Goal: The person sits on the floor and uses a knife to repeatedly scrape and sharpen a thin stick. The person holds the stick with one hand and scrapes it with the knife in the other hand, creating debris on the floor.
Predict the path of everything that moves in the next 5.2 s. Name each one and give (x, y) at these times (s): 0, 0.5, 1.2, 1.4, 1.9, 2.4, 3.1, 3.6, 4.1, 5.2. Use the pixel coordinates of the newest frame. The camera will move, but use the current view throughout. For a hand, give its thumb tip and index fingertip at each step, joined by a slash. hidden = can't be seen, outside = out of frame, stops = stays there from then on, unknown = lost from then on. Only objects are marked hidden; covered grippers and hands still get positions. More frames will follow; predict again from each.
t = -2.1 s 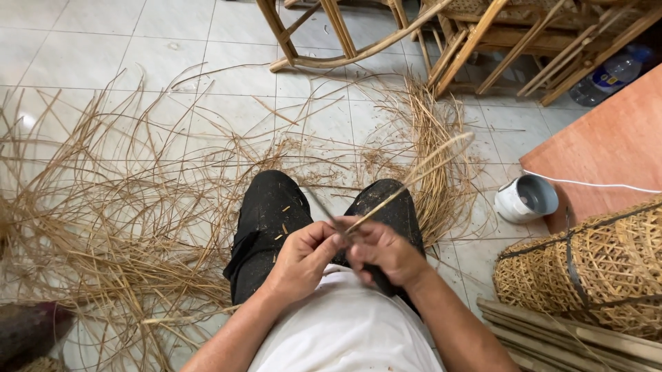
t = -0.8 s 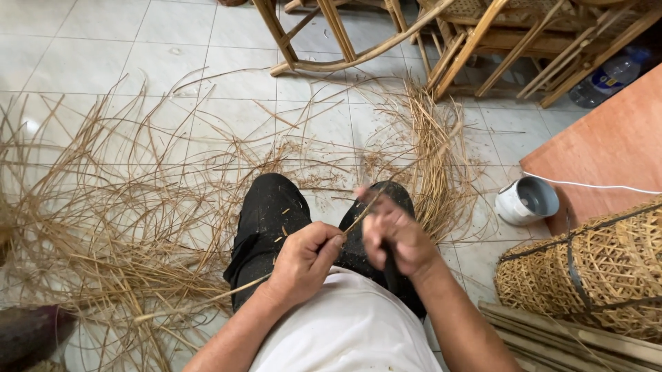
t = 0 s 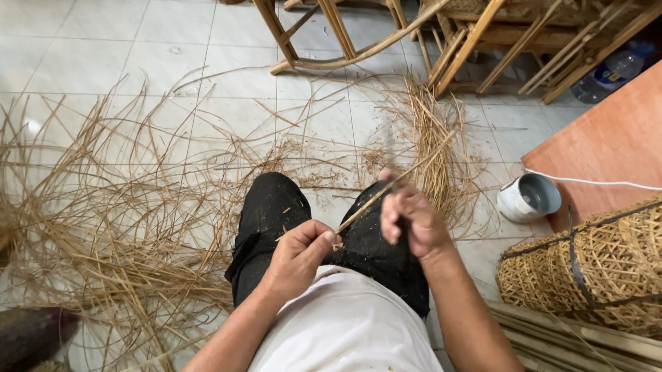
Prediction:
black-handled knife: (397, 196) (343, 237) (405, 185) (381, 212) (356, 238) (408, 201) (392, 207) (345, 246) (381, 213) (350, 239)
long thin rattan stick: (352, 219) (360, 222) (353, 223) (352, 226) (346, 233) (342, 236) (338, 233) (341, 236) (347, 228) (349, 228)
left hand: (332, 231)/(339, 241) (339, 238)/(344, 247) (334, 236)/(342, 245) (338, 238)/(344, 246) (341, 238)/(344, 242) (335, 244)/(336, 247) (328, 241)/(331, 241) (339, 242)/(335, 242) (327, 242)/(328, 247) (333, 245)/(325, 252)
right hand: (397, 198)/(382, 175) (351, 254)/(336, 224) (409, 197)/(387, 172) (380, 222)/(356, 197) (361, 245)/(341, 218) (402, 208)/(381, 188) (396, 214)/(375, 194) (353, 254)/(333, 227) (380, 216)/(357, 197) (351, 249)/(332, 224)

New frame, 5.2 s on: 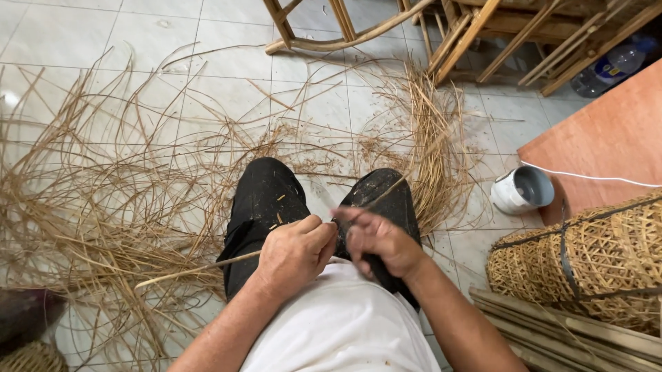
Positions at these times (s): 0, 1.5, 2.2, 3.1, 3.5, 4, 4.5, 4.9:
black-handled knife: (352, 229) (402, 187) (338, 230) (372, 224) (336, 237) (396, 197) (368, 224) (436, 174)
long thin rattan stick: (352, 218) (349, 217) (356, 225) (357, 226) (351, 223) (354, 210) (363, 206) (382, 204)
right hand: (353, 239)/(334, 214) (405, 203)/(385, 175) (352, 250)/(333, 222) (367, 234)/(345, 204) (349, 257)/(328, 221) (390, 205)/(378, 174) (361, 232)/(343, 204) (437, 196)/(417, 166)

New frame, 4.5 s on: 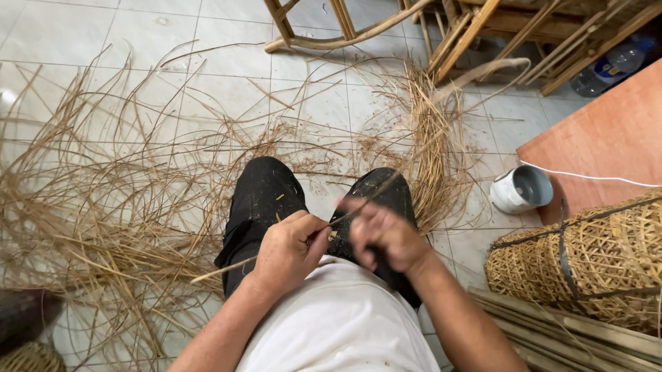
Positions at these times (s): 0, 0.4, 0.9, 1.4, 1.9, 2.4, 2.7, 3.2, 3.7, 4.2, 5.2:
black-handled knife: (367, 222) (436, 172) (392, 220) (383, 213) (358, 233) (391, 231) (381, 204) (413, 184) (347, 233) (389, 207) (349, 228)
long thin rattan stick: (362, 204) (382, 202) (380, 204) (377, 201) (384, 210) (377, 202) (373, 203) (382, 206) (386, 213) (374, 201) (385, 204)
left hand: (329, 229)/(324, 232) (321, 236)/(323, 235) (326, 244)/(329, 244) (328, 244)/(330, 246) (329, 243)/(331, 245) (324, 240)/(327, 240) (319, 237)/(322, 238) (321, 243)/(321, 246) (333, 240)/(324, 244) (329, 239)/(321, 242) (332, 241)/(335, 242)
right hand: (360, 231)/(343, 202) (437, 194)/(416, 164) (383, 224)/(365, 193) (377, 221)/(362, 187) (366, 247)/(347, 221) (389, 240)/(367, 212) (387, 222)/(368, 197) (413, 199)/(394, 173) (354, 250)/(335, 219) (384, 212)/(371, 184) (357, 245)/(340, 212)

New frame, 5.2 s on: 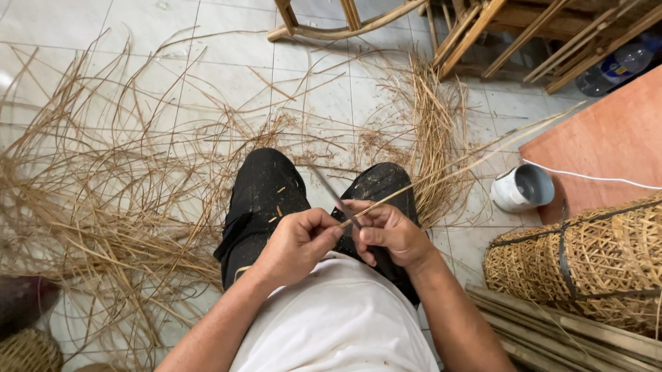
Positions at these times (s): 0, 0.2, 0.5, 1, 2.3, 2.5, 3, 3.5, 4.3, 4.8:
black-handled knife: (354, 220) (383, 210) (377, 195) (350, 223) (486, 211) (354, 241) (394, 225) (355, 235) (486, 181) (476, 181)
long thin rattan stick: (391, 196) (388, 190) (386, 187) (392, 210) (389, 236) (394, 231) (385, 207) (395, 223) (395, 212) (382, 204)
left hand: (336, 232)/(340, 234) (333, 233)/(337, 234) (334, 232)/(336, 234) (335, 233)/(329, 234) (320, 248)/(323, 246) (332, 251)/(329, 249) (329, 238)/(320, 242) (336, 240)/(332, 241) (311, 237)/(310, 235) (308, 233)/(306, 232)
right hand: (362, 237)/(345, 203) (380, 213)/(359, 181) (380, 217)/(364, 183) (360, 241)/(342, 210) (478, 248)/(446, 200) (369, 267)/(348, 230) (388, 229)/(371, 197) (360, 252)/(344, 221) (488, 193)/(458, 166) (475, 180)/(453, 159)

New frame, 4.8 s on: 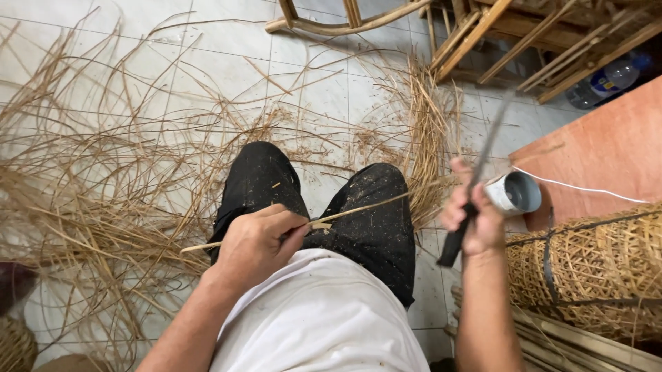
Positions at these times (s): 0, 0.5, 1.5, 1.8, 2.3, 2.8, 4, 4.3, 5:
black-handled knife: (476, 184) (411, 202) (419, 185) (418, 192) (366, 231) (331, 234) (334, 221) (328, 230) (332, 219)
long thin rattan stick: (383, 203) (375, 209) (364, 202) (366, 204) (369, 191) (384, 196) (381, 185) (379, 182) (375, 184)
left hand: (307, 228)/(304, 226) (293, 240)/(294, 242) (278, 248)/(288, 252) (318, 237)/(320, 240) (319, 234)/(329, 249) (333, 237)/(336, 256) (339, 229)/(340, 242) (347, 230)/(347, 241) (338, 228)/(335, 237)
right hand: (475, 183)/(454, 161) (411, 211)/(395, 186) (422, 190)/(407, 178) (415, 183)/(399, 173) (361, 227)/(344, 200) (338, 255)/(321, 219) (340, 240)/(343, 197) (339, 251)/(334, 204) (341, 240)/(336, 200)

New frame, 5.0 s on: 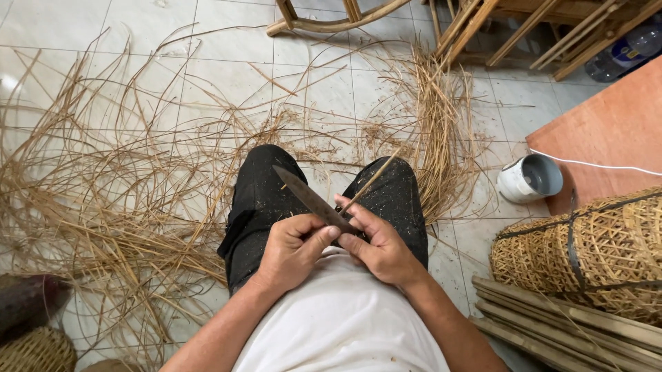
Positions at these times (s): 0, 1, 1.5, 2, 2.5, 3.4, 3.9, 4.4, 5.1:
black-handled knife: (333, 217) (395, 194) (381, 217) (351, 235) (352, 239) (373, 232) (353, 243) (425, 189) (350, 239)
long thin rattan stick: (372, 179) (370, 185) (381, 186) (388, 205) (379, 195) (388, 192) (386, 188) (375, 196) (386, 206)
left hand: (338, 226)/(336, 234) (328, 230)/(341, 237) (331, 232)/(343, 242) (334, 236)/(338, 236) (332, 231)/(334, 235) (332, 235)/(343, 242) (332, 236)/(340, 246) (326, 238)/(334, 252) (332, 240)/(335, 246)
right hand: (343, 237)/(336, 198) (394, 212)/(383, 172) (377, 232)/(357, 193) (359, 258)/(339, 221) (351, 259)/(334, 219) (370, 247)/(351, 208) (355, 259)/(332, 215) (420, 197)/(408, 159) (361, 260)/(339, 222)

